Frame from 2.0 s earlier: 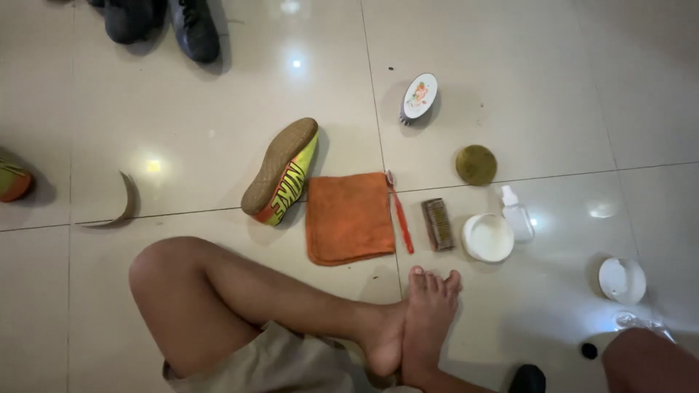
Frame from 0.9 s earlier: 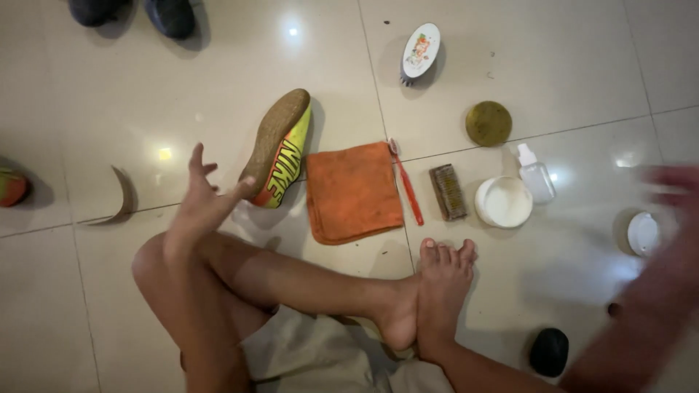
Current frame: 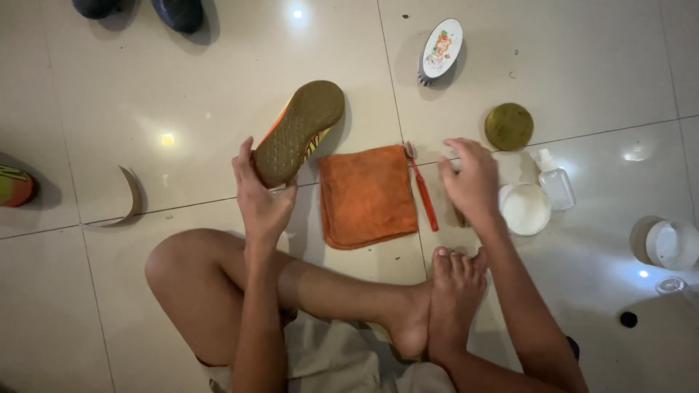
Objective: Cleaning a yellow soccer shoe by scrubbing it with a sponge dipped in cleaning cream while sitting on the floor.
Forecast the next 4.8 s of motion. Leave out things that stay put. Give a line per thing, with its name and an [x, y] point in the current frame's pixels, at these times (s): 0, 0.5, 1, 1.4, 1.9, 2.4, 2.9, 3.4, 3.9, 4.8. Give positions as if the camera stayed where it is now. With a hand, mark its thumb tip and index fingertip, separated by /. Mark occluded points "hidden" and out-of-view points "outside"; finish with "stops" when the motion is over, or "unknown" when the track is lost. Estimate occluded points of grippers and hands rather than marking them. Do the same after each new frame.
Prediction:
yellow Nike soccer shoe: [298, 133] [300, 137] [382, 163] [371, 166] [345, 185] [342, 189] [343, 177] [339, 169] stops
round olive sponge: [509, 127] [509, 127] [509, 127] [509, 127] [509, 127] [509, 127] [509, 127] [517, 110] [571, 173] [515, 212]
left hand: [295, 177]/[247, 136] [265, 164]/[255, 152] [343, 189]/[340, 173] [333, 195]/[355, 183] [336, 195]/[354, 201] [333, 193]/[351, 203] [329, 178]/[358, 179] [325, 176]/[348, 170] stops
right hand: [442, 159]/[445, 143] [406, 185]/[420, 154] [388, 165]/[394, 152] [379, 161]/[384, 156] [350, 186]/[353, 193] [350, 192]/[356, 208] [480, 136]/[500, 116] [512, 124]/[522, 98] [568, 180]/[574, 157] [526, 230]/[514, 199]

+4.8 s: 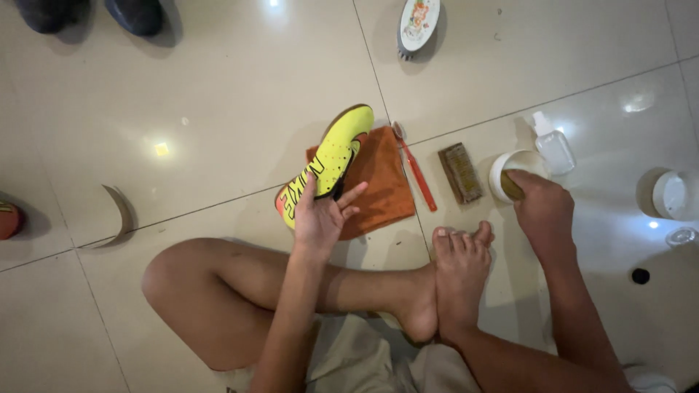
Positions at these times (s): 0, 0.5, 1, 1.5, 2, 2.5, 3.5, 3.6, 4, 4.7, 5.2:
round olive sponge: [513, 184] [510, 187] [509, 183] [519, 179] [508, 189] [507, 192] [504, 195] [504, 198] [505, 205] [503, 203] [503, 209]
white tub of cleaning cream: [519, 176] [519, 176] [519, 176] [519, 176] [513, 182] [515, 184] [512, 192] [512, 194] [512, 196] stops
right hand: [526, 202]/[510, 171] [523, 199]/[506, 173] [518, 197]/[507, 172] [532, 199]/[521, 160] [511, 211]/[504, 168] [502, 215]/[504, 178] [509, 207]/[506, 174] [503, 208]/[504, 175] [498, 226]/[503, 184] [511, 213]/[503, 183] [495, 231]/[503, 189]

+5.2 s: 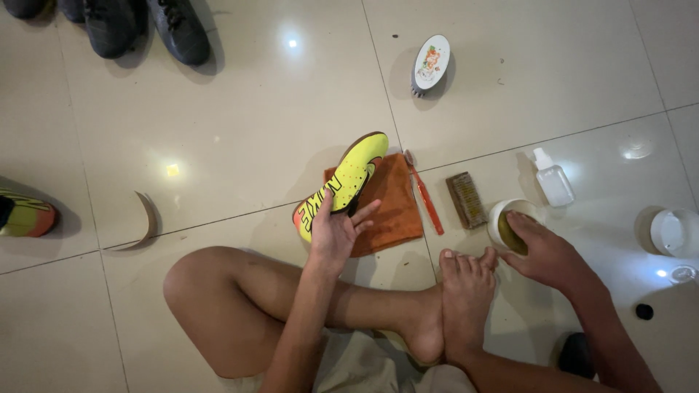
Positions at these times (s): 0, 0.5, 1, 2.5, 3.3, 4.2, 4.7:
yellow Nike soccer shoe: [342, 187] [342, 186] [342, 185] [357, 205] stops
round olive sponge: [511, 231] [516, 244] [495, 209] [413, 182] [394, 191] [393, 196] [400, 182]
left hand: [328, 190]/[350, 177] [330, 190]/[352, 179] [329, 192]/[353, 185] [353, 205]/[376, 200] [352, 206]/[377, 203] stops
right hand: [503, 254]/[510, 215] [524, 257]/[507, 230] [498, 211]/[500, 196] [416, 182]/[414, 161] [407, 199]/[383, 180] [410, 199]/[387, 174] [413, 200]/[387, 169]

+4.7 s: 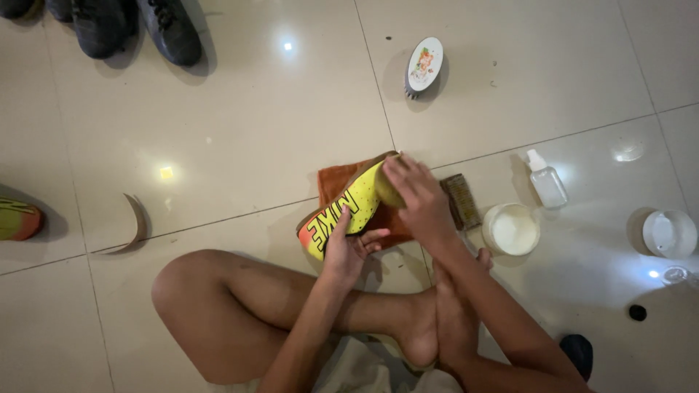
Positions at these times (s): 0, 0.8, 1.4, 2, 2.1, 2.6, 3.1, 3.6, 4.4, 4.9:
round olive sponge: [392, 183] [388, 185] [375, 203] [380, 194] [371, 205] [376, 196] [385, 181] [369, 198] [375, 206] [384, 203]
left hand: [346, 208]/[371, 208] [347, 207]/[371, 209] [345, 205]/[368, 208] [345, 203]/[369, 208] [345, 203]/[368, 208] [336, 200]/[361, 206] [337, 200]/[362, 207] [340, 201]/[363, 207] [357, 214]/[378, 225] [351, 211]/[381, 221]
right hand: [406, 201]/[379, 171] [402, 201]/[379, 169] [381, 204]/[362, 185] [387, 205]/[369, 179] [378, 213]/[364, 184] [385, 202]/[363, 180] [398, 190]/[374, 166] [389, 203]/[364, 174] [384, 221]/[369, 185] [391, 212]/[374, 182]

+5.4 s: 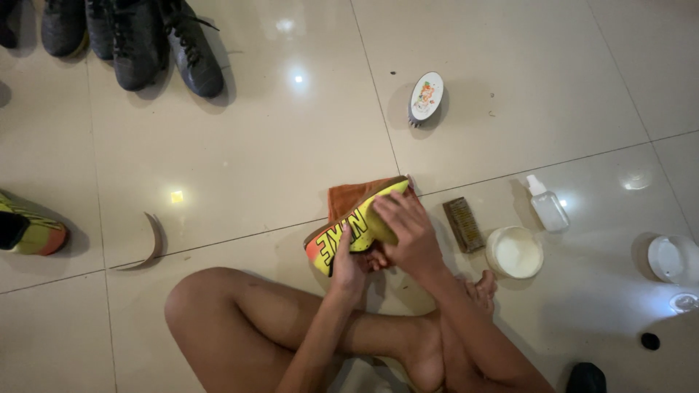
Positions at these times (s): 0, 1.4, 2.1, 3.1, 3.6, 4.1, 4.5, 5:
round olive sponge: [382, 219] [402, 198] [392, 203] [397, 202] [392, 204] [383, 216] [382, 216] [377, 220]
right hand: [380, 231]/[370, 205] [402, 209]/[398, 174] [399, 215]/[390, 184] [401, 211]/[396, 181] [401, 214]/[394, 182] [396, 220]/[386, 192] [397, 222]/[384, 194] [390, 224]/[376, 199]

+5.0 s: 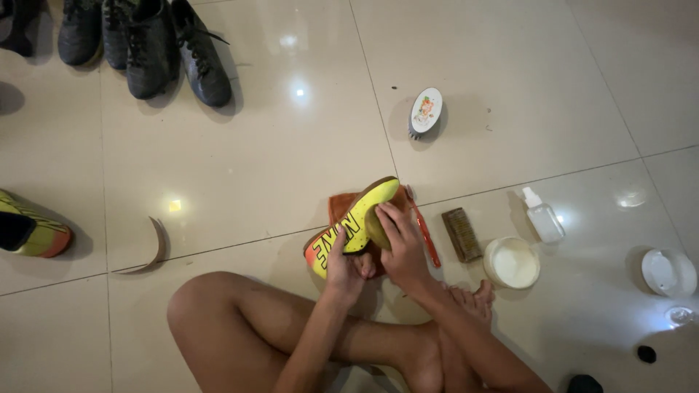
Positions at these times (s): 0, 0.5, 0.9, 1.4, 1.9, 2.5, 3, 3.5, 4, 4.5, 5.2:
right hand: [391, 230]/[378, 205] [390, 235]/[374, 210] [386, 239]/[370, 216] [362, 250]/[371, 217] [387, 226]/[374, 207] [395, 233]/[368, 210] [396, 231]/[364, 211] [395, 231]/[363, 207] [388, 233]/[359, 207] [374, 239]/[355, 210] [385, 226]/[363, 208]

